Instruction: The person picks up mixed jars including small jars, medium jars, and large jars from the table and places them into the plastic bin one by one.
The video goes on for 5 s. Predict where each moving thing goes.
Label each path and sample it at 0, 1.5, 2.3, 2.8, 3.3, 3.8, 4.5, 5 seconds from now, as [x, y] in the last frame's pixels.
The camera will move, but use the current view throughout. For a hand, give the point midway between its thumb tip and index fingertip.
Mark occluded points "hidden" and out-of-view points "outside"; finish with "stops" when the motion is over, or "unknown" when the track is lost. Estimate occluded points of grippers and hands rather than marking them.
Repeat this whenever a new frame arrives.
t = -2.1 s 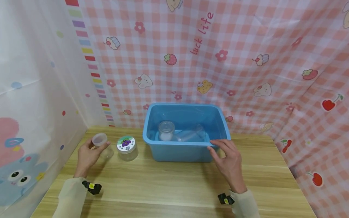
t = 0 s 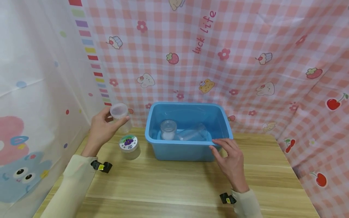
small clear plastic jar with translucent lid: [121, 117] [158, 117] hidden hidden hidden hidden hidden hidden
left hand: [127, 113] [164, 116] [160, 118] [155, 122] [146, 126] [137, 130] [131, 138] [131, 141]

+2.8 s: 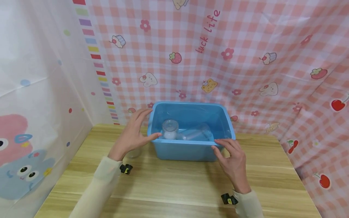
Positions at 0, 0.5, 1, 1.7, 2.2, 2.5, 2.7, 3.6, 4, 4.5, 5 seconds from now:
jar with grape-label lid: [134, 153] [134, 153] [134, 153] [132, 146] [132, 145] [132, 143] [132, 140] [135, 125] [138, 121] [150, 118] [160, 118]
left hand: [157, 122] [148, 125] [140, 129] [133, 137] [133, 140] [133, 137] [133, 135] [135, 122] [138, 118] [149, 117] [159, 117]

